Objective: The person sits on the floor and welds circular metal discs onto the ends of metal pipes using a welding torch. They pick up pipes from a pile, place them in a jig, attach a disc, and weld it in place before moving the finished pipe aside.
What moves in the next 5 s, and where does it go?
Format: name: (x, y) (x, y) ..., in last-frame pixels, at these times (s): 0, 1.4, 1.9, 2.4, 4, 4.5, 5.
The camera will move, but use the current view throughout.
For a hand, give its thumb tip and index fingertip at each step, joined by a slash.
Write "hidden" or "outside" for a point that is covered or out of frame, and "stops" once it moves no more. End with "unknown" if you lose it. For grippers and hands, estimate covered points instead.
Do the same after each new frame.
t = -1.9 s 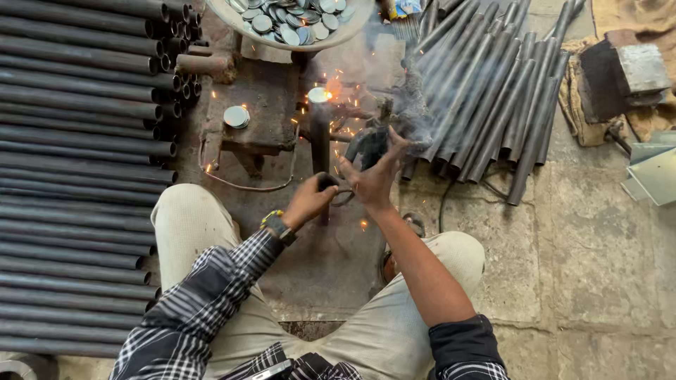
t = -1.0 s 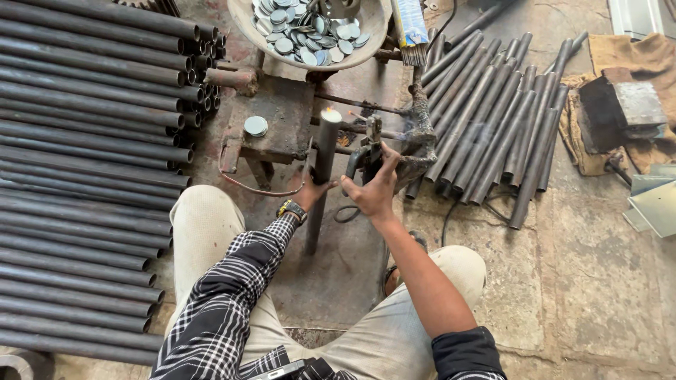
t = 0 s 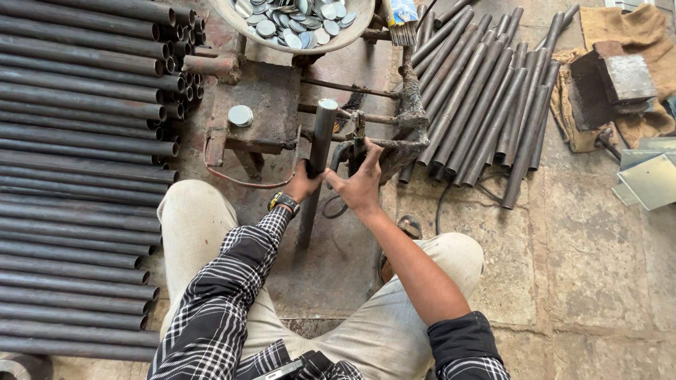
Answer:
welding electrode holder: (356, 150) (391, 151) (532, 194) outside (337, 199) (346, 182) (337, 182)
dark metal pipe: (316, 172) (319, 174) (308, 174) (397, 209) (441, 219) stops
black smartphone: (281, 370) (281, 370) (281, 370) (281, 370) (281, 370) outside (344, 319)
left hand: (326, 174)/(310, 166) (313, 182)/(304, 175) (321, 189)/(304, 170) (396, 226)/(392, 196) (337, 210)/(343, 198) (342, 189)/(345, 203) (332, 187)/(341, 201)
right hand: (325, 168)/(363, 141) (361, 157)/(404, 140) (512, 189)/(571, 209) outside (377, 337)/(381, 290) outside (428, 338)/(351, 293)

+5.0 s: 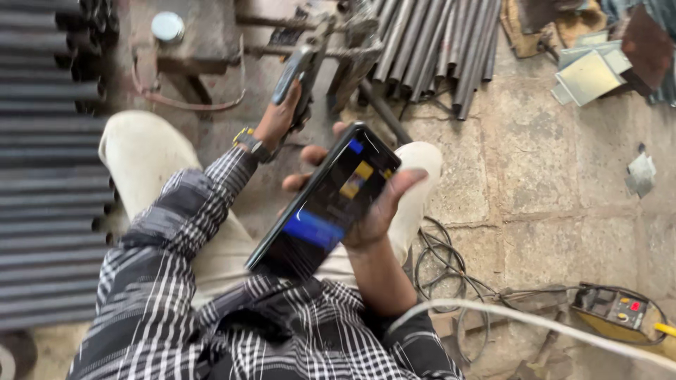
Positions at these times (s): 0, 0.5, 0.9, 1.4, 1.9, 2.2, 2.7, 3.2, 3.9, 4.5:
black smartphone: (323, 203) (358, 229) (421, 246) (442, 275) (428, 287) (420, 288) (412, 294) (379, 312) (373, 305) (375, 300)
right hand: (411, 178)/(333, 141) (424, 198)/(395, 181) (484, 239)/(469, 211) (504, 257)/(480, 240) (476, 269)/(457, 252) (464, 263)/(443, 253) (450, 268)/(432, 258) (414, 273)/(398, 276) (389, 272)/(392, 287) (388, 271)/(393, 288)

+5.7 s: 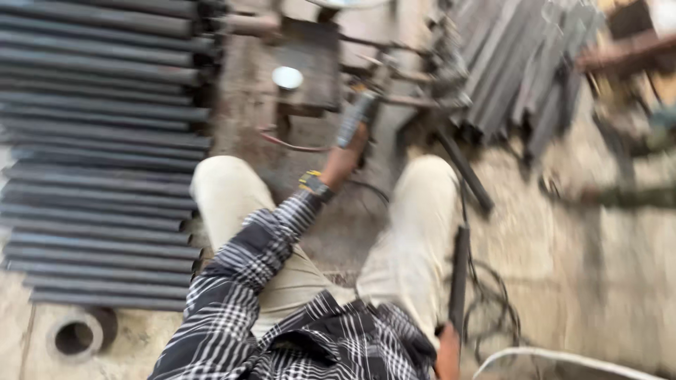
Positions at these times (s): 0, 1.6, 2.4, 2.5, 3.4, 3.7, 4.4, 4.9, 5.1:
welding electrode holder: (358, 116) hidden (507, 167) (493, 173) (474, 136) (435, 130) (401, 139) (392, 127) (392, 127)
dark metal pipe: hidden (31, 133) (137, 106) (194, 97) (318, 123) (314, 117) (324, 126) stops
small silver metal disc: (287, 77) (287, 77) (287, 77) (287, 77) (287, 77) (287, 77) (287, 77) (287, 77) (242, 79)
left hand: (351, 141)/(361, 135) (119, 122)/(137, 135) (95, 91)/(102, 76) (178, 92)/(180, 75) (327, 138)/(309, 120) (328, 139)/(306, 121) (244, 93)/(235, 60) (235, 82)/(230, 67) (238, 83)/(230, 66)

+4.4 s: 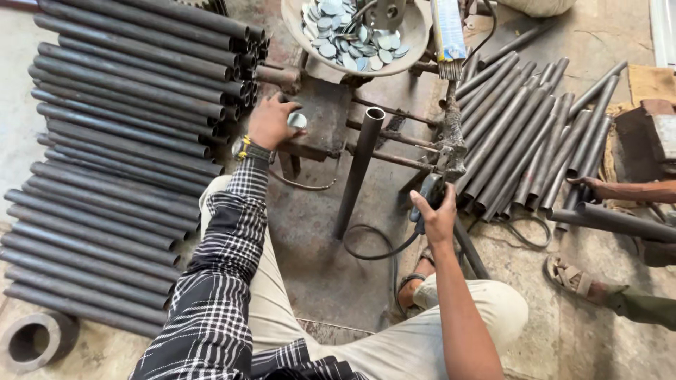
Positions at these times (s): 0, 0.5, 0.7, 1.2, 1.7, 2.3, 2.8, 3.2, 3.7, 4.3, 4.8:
welding electrode holder: (429, 193) (422, 181) (423, 180) (420, 177) (419, 176) (418, 172) (418, 169) (413, 167) (411, 161) stops
small silver metal disc: (297, 120) (297, 120) (298, 115) (298, 116) (298, 113) (370, 108) (383, 115) (387, 115) (387, 113) stops
left hand: (301, 127)/(301, 101) (296, 117)/(295, 105) (299, 119)/(296, 104) (298, 121)/(296, 108) (299, 130)/(291, 109) (375, 116)/(372, 102) (381, 120)/(379, 106) (382, 122)/(380, 111) (381, 120)/(376, 111) (381, 120)/(377, 111) (377, 111)/(378, 108)
right hand: (415, 191)/(430, 184) (406, 183)/(423, 174) (404, 181)/(422, 171) (400, 180)/(420, 170) (398, 179)/(417, 169) (397, 173)/(418, 161) (397, 170)/(420, 159) (392, 170)/(416, 160) (383, 169)/(424, 149) (386, 168)/(431, 149) (382, 167)/(428, 144)

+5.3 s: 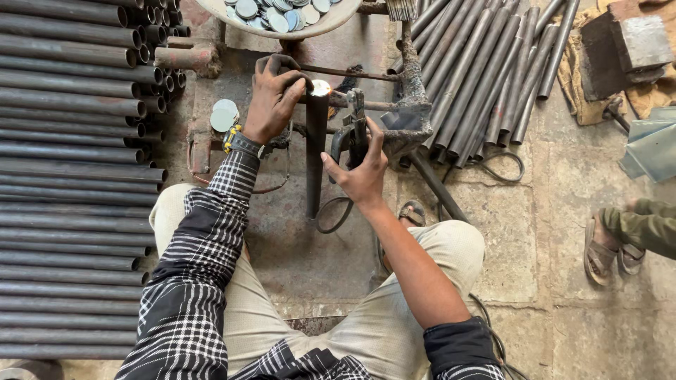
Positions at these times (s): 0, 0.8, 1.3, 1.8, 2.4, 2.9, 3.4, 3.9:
welding electrode holder: (353, 135) (364, 135) (362, 136) (354, 130) (362, 135) (363, 138) (350, 138) (335, 136)
small silver metal disc: (319, 88) (319, 88) (313, 81) (315, 84) (317, 84) (310, 86) stops
left hand: (303, 86)/(301, 76) (317, 158)/(310, 154) (332, 200)/(327, 194) (321, 195)/(314, 183) (322, 180)/(300, 164) (324, 163)/(306, 146) (318, 157)/(298, 138) (320, 186)/(306, 170)
right hand: (324, 155)/(364, 116) (334, 145)/(382, 114) (333, 147)/(374, 113) (325, 150)/(365, 112) (330, 147)/(370, 114) (336, 143)/(379, 113) (320, 150)/(360, 115) (303, 157)/(343, 124)

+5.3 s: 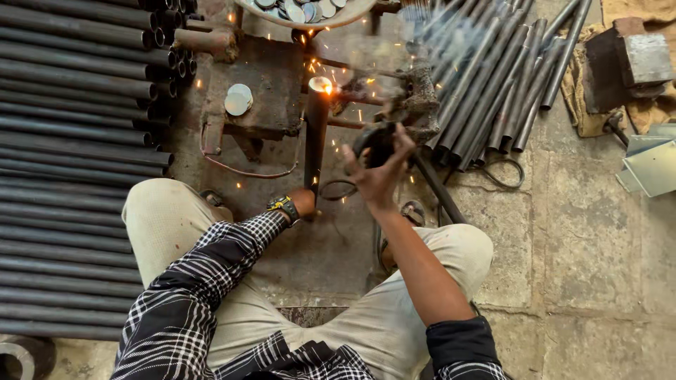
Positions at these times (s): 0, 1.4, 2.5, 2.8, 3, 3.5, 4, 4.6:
welding electrode holder: (377, 142) outside outside (568, 224) (473, 177) (465, 177) (458, 177) (468, 181)
dark metal pipe: (315, 148) (427, 202) (632, 169) (632, 169) (632, 169) hidden hidden hidden
dark metal pipe: hidden hidden hidden hidden hidden (80, 162) (60, 186) (26, 195)
small silver metal disc: (320, 84) (442, 147) hidden hidden hidden hidden hidden hidden
left hand: (319, 214)/(307, 205) (401, 221)/(392, 194) (314, 133)/(307, 98) (266, 160)/(245, 139) (230, 190)/(203, 181) (161, 232)/(142, 241) (169, 177)/(146, 195) (120, 187)/(107, 207)
right hand: (346, 147)/(392, 127) outside outside (546, 221)/(596, 228) (453, 185)/(496, 177) (452, 173)/(483, 167) (444, 173)/(443, 177) (455, 171)/(466, 170)

